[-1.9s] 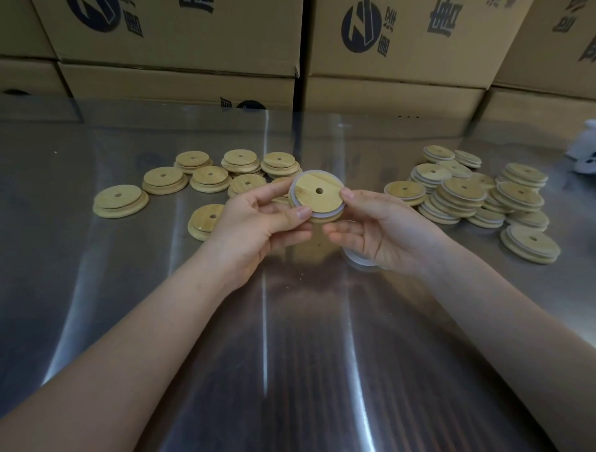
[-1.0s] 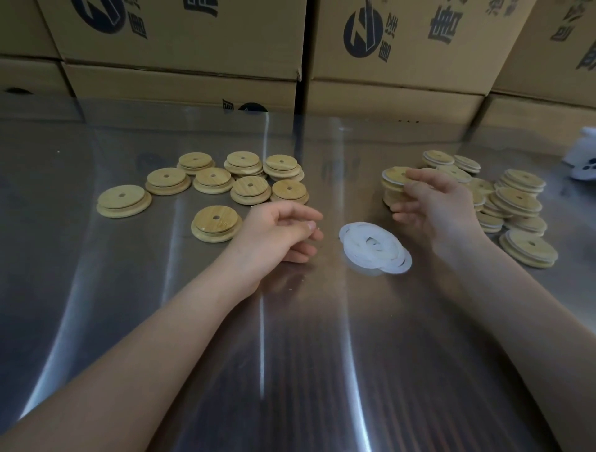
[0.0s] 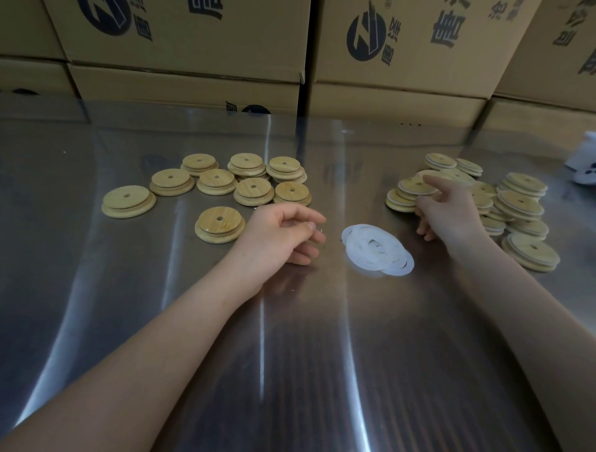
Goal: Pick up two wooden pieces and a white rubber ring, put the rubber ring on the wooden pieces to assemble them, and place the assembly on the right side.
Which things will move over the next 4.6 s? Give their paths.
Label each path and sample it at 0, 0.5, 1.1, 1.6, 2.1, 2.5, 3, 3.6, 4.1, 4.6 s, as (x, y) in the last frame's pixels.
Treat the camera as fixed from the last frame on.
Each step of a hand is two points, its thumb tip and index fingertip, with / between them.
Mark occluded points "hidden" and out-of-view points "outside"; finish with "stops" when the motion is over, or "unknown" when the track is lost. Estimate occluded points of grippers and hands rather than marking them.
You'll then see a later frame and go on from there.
round wooden lid: (253, 191) (253, 191) (253, 191) (253, 191) (285, 209) (292, 211) (292, 211) (295, 226) (311, 235) (311, 233)
round wooden lid: (284, 166) (284, 166) (284, 166) (284, 166) (284, 166) (290, 165) (298, 171) (293, 190) (291, 195) (273, 202)
round wooden lid: (128, 201) (128, 201) (123, 188) (132, 174) (128, 207) (135, 227) stops
round wooden lid: (172, 182) (172, 182) (183, 176) hidden hidden hidden hidden hidden (194, 220) (194, 220)
round wooden lid: (200, 164) (200, 164) (200, 164) (214, 159) (221, 181) (215, 184) (208, 187) (199, 190) stops
round wooden lid: (217, 181) (217, 181) (220, 179) (220, 176) (244, 203) (241, 235) stops
round wooden lid: (247, 162) (247, 162) (247, 162) (247, 162) (247, 162) hidden hidden hidden (224, 200) (228, 202)
round wooden lid: (220, 225) (220, 225) (220, 225) (220, 225) (229, 237) (207, 269) stops
round wooden lid: (292, 193) (292, 193) (292, 193) (292, 193) (314, 195) (326, 197) stops
left hand: (308, 225)/(324, 222) (234, 183)/(244, 165) (229, 181)/(187, 160) (229, 180)/(209, 159) (235, 190)/(223, 186) (294, 178)/(283, 153) (303, 181)/(293, 168) (296, 187)/(288, 185) (311, 225)/(294, 202) (330, 240)/(296, 220)
right hand: (421, 202)/(425, 176) (396, 205)/(382, 186) (385, 211)/(371, 202) (383, 212)/(367, 206) (384, 214)/(367, 208) (383, 214)/(368, 208) (382, 214)/(366, 208) (380, 216)/(365, 212) (376, 214)/(362, 210) (357, 236)/(351, 233)

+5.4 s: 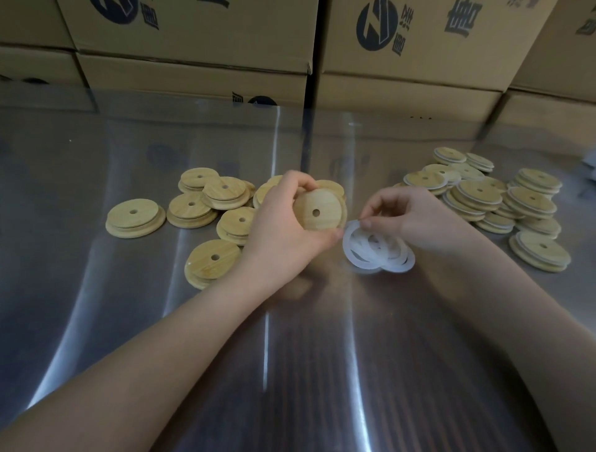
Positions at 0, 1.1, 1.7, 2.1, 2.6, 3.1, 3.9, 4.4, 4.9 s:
round wooden lid: (319, 211) (323, 219) (331, 225) (333, 223) (333, 218) (334, 221) (334, 217) (335, 221) (327, 210)
white rubber ring: (367, 244) (336, 223) (332, 220) (334, 222) (334, 219) (335, 222) (336, 221) (334, 224) (327, 208)
left hand: (346, 231)/(320, 190) (327, 230)/(336, 204) (335, 204)/(342, 208) (331, 223)/(339, 197) (332, 211)/(346, 186) (330, 206)/(338, 194) (321, 203)/(313, 206) (332, 215)/(345, 196) (320, 200)/(332, 181)
right hand: (360, 224)/(363, 224) (347, 202)/(350, 202) (343, 200)/(346, 203) (345, 202)/(350, 205) (352, 201)/(354, 201) (351, 203)/(353, 201) (349, 199)/(350, 196) (348, 202)/(347, 200) (347, 199)/(346, 189)

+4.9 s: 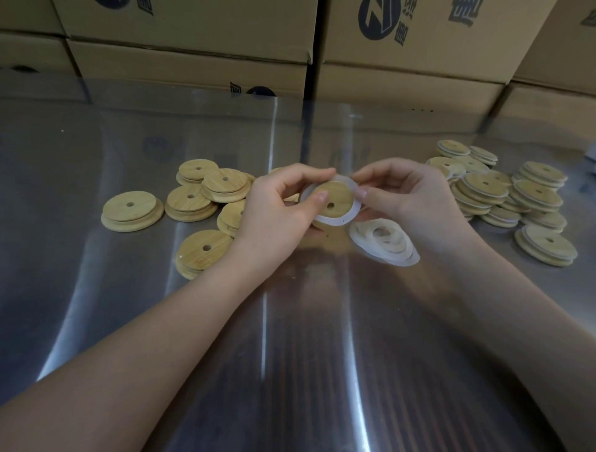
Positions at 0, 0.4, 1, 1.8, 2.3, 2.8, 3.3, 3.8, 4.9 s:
round wooden lid: (332, 202) (331, 197) (325, 209) (315, 198) (317, 199) (318, 200) (315, 197) stops
white rubber ring: (332, 200) (331, 195) (330, 217) (319, 207) (324, 205) (322, 205) (319, 206) (323, 204) (320, 201)
left hand: (325, 192)/(338, 172) (321, 192)/(328, 163) (337, 215)/(330, 198) (335, 204)/(329, 189) (332, 211)/(331, 198) (330, 209)/(333, 196) (331, 192)/(336, 181) (330, 187)/(338, 178) (333, 196)/(335, 184)
right hand: (353, 191)/(353, 181) (357, 193)/(356, 183) (345, 203)/(338, 192) (334, 200)/(338, 193) (345, 197)/(345, 195) (350, 199)/(345, 199) (338, 201)/(342, 197) (344, 193)/(349, 194) (340, 199)/(345, 197)

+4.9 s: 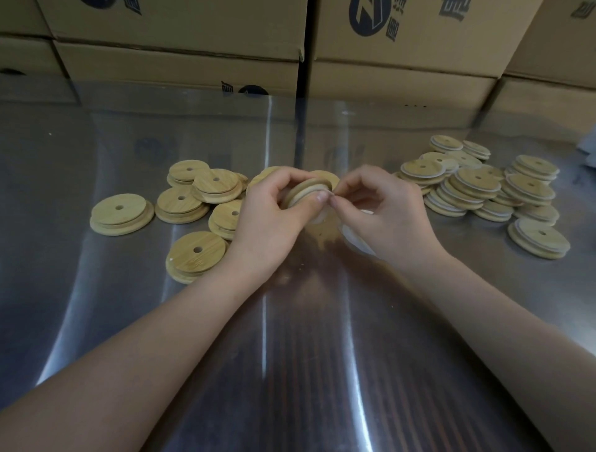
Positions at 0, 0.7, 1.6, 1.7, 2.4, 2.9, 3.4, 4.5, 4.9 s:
round wooden lid: (307, 193) (313, 194) (308, 195) (309, 194) (310, 198) (305, 193) (307, 197) (307, 194) (310, 208)
left hand: (324, 194)/(325, 182) (328, 199)/(332, 186) (324, 190)/(327, 180) (324, 189)/(327, 179) (328, 207)/(332, 187) (323, 190)/(326, 178) (322, 185)/(329, 177) (329, 198)/(330, 183) (317, 184)/(332, 185)

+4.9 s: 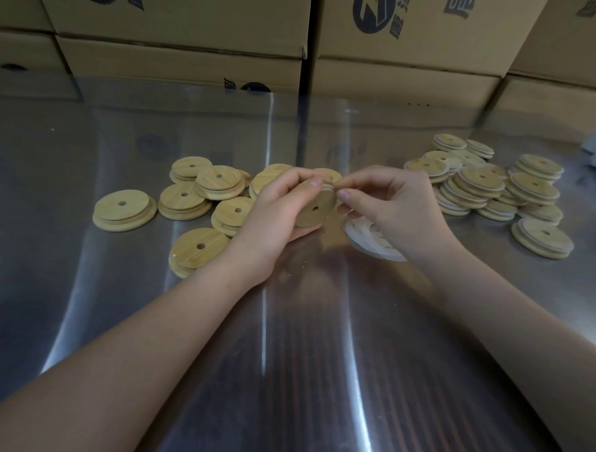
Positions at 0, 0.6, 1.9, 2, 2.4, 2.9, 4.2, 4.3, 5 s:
round wooden lid: (314, 206) (314, 201) (396, 172) (412, 172) (470, 164) (479, 168) stops
round wooden lid: (265, 182) (265, 182) (265, 182) (265, 182) (265, 182) (265, 182) (285, 197) (286, 196) (302, 203)
white rubber ring: (315, 204) (314, 200) (395, 172) (411, 172) (469, 164) hidden (483, 168) stops
left hand: (321, 181)/(336, 183) (305, 166)/(335, 183) (327, 196)/(342, 195) (325, 199)/(341, 203) (334, 217)/(352, 221) (338, 222)/(354, 226) (287, 202)/(277, 177) (291, 203)/(278, 173) (301, 224)/(318, 176)
right hand: (338, 193)/(334, 185) (325, 209)/(325, 165) (371, 180)/(397, 149) (387, 178)/(414, 149) (452, 166)/(479, 147) (472, 165)/(479, 162) (373, 228)/(363, 221) (372, 228)/(364, 222) (373, 211)/(375, 207)

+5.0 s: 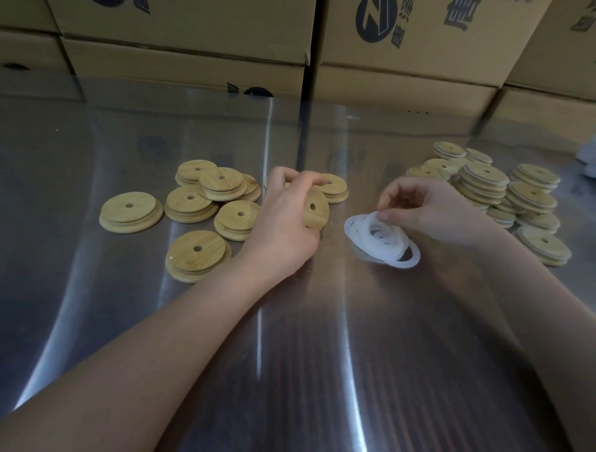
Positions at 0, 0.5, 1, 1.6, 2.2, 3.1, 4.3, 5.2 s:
round wooden lid: (312, 209) (319, 210) (330, 212) (331, 215) stops
white rubber ring: (384, 233) (360, 222) (339, 216) (332, 218) (335, 217) (337, 219) (328, 222) (332, 220)
left hand: (306, 228)/(324, 182) (318, 235)/(323, 180) (339, 237)/(331, 180) (332, 225)/(337, 182) (338, 211)/(345, 182) (323, 196)/(325, 198) (328, 214)/(346, 190) (334, 212)/(335, 194)
right hand: (377, 216)/(379, 212) (369, 204)/(375, 201) (352, 202)/(351, 197) (343, 200)/(346, 199) (346, 198)/(347, 198) (348, 197)/(349, 196) (341, 208)/(338, 205) (349, 198)/(348, 198)

